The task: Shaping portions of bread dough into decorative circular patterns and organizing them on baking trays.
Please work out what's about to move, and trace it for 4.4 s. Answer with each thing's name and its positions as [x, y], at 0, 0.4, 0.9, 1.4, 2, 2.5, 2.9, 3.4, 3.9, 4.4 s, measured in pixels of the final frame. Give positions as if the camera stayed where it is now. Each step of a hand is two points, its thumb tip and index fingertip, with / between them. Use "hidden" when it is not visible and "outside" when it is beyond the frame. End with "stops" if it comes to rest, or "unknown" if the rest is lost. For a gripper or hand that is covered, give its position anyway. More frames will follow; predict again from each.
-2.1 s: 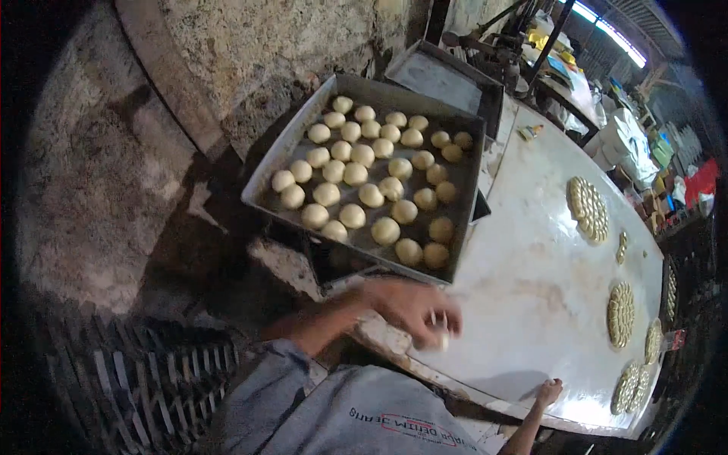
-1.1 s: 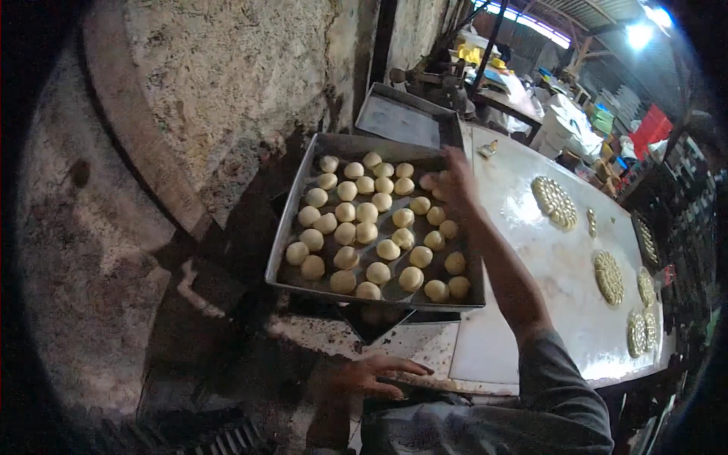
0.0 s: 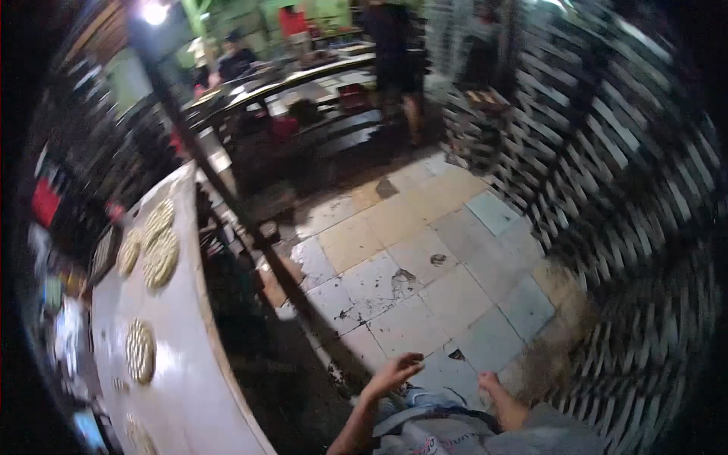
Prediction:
square metal baking tray: hidden hidden hidden hidden hidden [636, 21] [613, 4] [541, 68] [466, 447] outside
left hand: [417, 362]/[418, 353] [483, 333]/[486, 329] [525, 289]/[524, 287] [563, 201]/[560, 200] [539, 165]/[535, 164] [553, 162]/[548, 160] [529, 208]/[522, 209] [496, 301]/[486, 303] outside/[442, 449] [501, 432]/[498, 431]
right hand: [476, 385]/[477, 385] [491, 391]/[494, 385] [582, 301]/[585, 297] [627, 79]/[627, 74] [635, 24]/[636, 18] [634, 19]/[635, 14] [600, 0]/outside [448, 52]/[441, 37] [441, 397]/[435, 414] [453, 399]/[452, 408]

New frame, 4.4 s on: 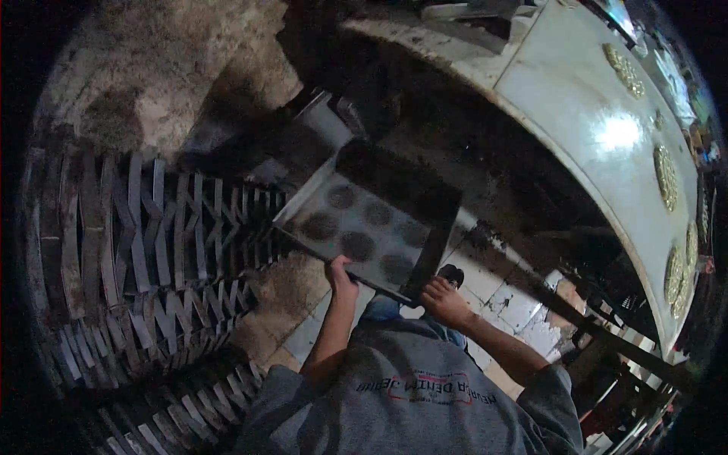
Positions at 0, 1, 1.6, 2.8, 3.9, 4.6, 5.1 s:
square metal baking tray: [366, 222] outside outside outside stops
dough ball: hidden hidden hidden hidden [556, 148] [546, 110] hidden
dough ball: hidden hidden hidden [656, 204] [621, 233] hidden hidden
left hand: [343, 261]/[343, 257] outside outside [566, 120]/[563, 118] [568, 146]/[561, 135] [562, 119]/[560, 114] [556, 114]/[555, 112]
right hand: [424, 307]/[423, 297] [617, 149]/[605, 142] [576, 130]/[577, 130] [659, 195]/[659, 208] [624, 227]/[626, 232] [635, 227]/[638, 228] [634, 229]/[635, 228]

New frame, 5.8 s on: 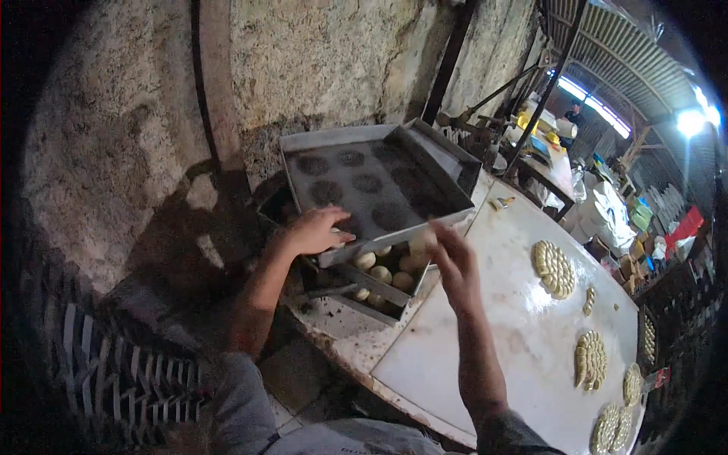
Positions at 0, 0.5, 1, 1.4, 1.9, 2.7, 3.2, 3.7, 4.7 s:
dough ball: [423, 241] [369, 222] stops
dough ball: [584, 386] [584, 386] [584, 386] [585, 384] [515, 423] [543, 400] hidden hidden [396, 338]
left hand: [349, 237]/[346, 219] [316, 266]/[316, 241] [471, 309]/[472, 307] [461, 384]/[454, 388] [514, 414]/[512, 412] [497, 371]/[496, 373] [487, 364]/[486, 366] [462, 384]/[460, 374] [391, 340]/[397, 323]
right hand: [430, 245]/[430, 228] [519, 356]/[521, 355] [562, 401]/[564, 402] [593, 379]/[590, 386] [524, 419]/[519, 418] [543, 398]/[545, 400] [552, 405]/[553, 404] [543, 424]/[547, 423] [428, 341]/[432, 331]

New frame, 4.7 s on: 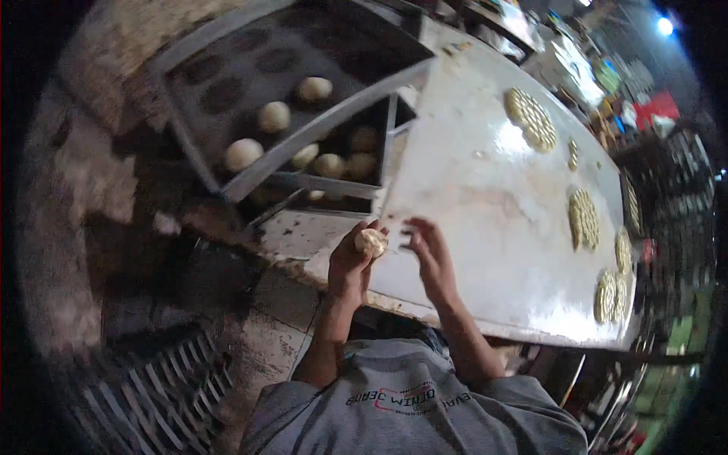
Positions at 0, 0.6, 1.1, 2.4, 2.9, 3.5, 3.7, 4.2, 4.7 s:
dough ball: [371, 241] [372, 177] [251, 91] stops
dough ball: hidden hidden hidden hidden [475, 294] [463, 258] [484, 272] hidden hidden
dough ball: hidden hidden hidden [553, 271] [513, 308] [558, 279] hidden hidden hidden
left hand: [365, 251]/[365, 223] [398, 196]/[406, 147] [209, 115]/[217, 72] [514, 279]/[509, 285] [503, 276]/[500, 278] [496, 241]/[492, 237] [509, 274]/[508, 273] [497, 255]/[497, 256] [474, 259]/[473, 255]
right hand: [412, 237]/[412, 220] [575, 324]/[573, 314] [508, 345]/[515, 340] [557, 267]/[555, 265] [522, 303]/[520, 300] [557, 276]/[563, 274] [544, 274]/[546, 273] [548, 268]/[551, 267] [557, 284]/[557, 285]

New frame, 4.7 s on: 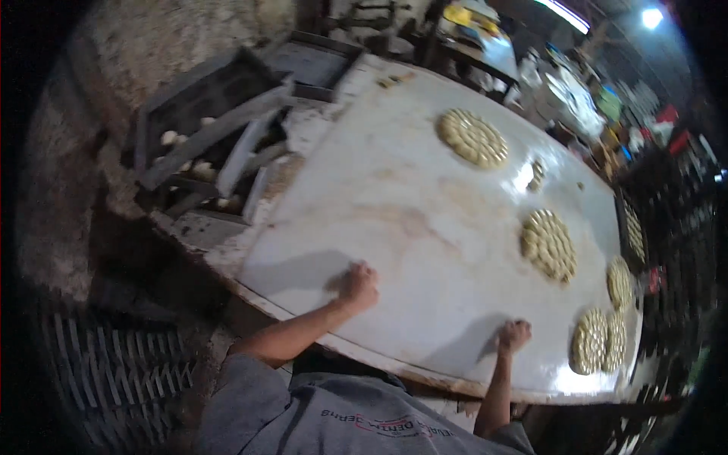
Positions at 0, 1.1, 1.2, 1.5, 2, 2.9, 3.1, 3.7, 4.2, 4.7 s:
dough ball: hidden hidden hidden hidden [506, 242] [382, 316] [411, 274] hidden hidden [147, 137]
dough ball: hidden hidden hidden hidden hidden [490, 352] [506, 318] hidden hidden [378, 222]
left hand: [371, 284]/[370, 279] [314, 300]/[321, 284] [331, 310]/[336, 295] [432, 281]/[427, 276] [515, 240]/[504, 237] [383, 313]/[382, 300] [419, 284]/[409, 274] [385, 252]/[384, 255] [370, 261]/[365, 257] [149, 140]/[151, 126]
right hand: [510, 325]/[510, 326] [388, 165]/[396, 159] [423, 205]/[432, 201] [523, 327]/[524, 329] [529, 293]/[528, 295] [493, 345]/[498, 348] [505, 311]/[510, 315] [506, 307]/[510, 306] [509, 328]/[513, 327] [374, 224]/[382, 204]

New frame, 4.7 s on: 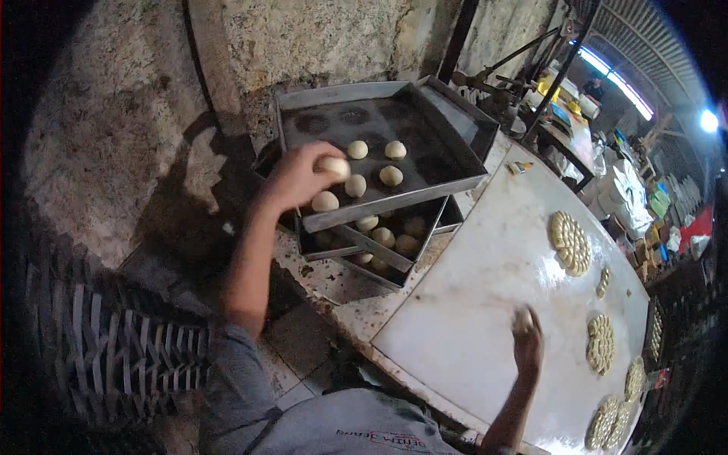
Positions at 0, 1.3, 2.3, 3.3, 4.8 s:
dough ball: [333, 168] hidden hidden hidden [318, 173]
dough ball: [522, 322] hidden hidden hidden [350, 172]
dough ball: hidden hidden [495, 387] hidden [308, 152]
dough ball: hidden [586, 369] [513, 392] hidden [402, 172]
left hand: [338, 175]/[341, 157] [524, 344]/[522, 341] [517, 388]/[510, 383] [468, 335]/[465, 335] [422, 361]/[430, 342]
right hand: [522, 324]/[526, 307] [597, 372]/[594, 376] [533, 395]/[542, 388] [559, 404]/[561, 402] [503, 245]/[511, 242]

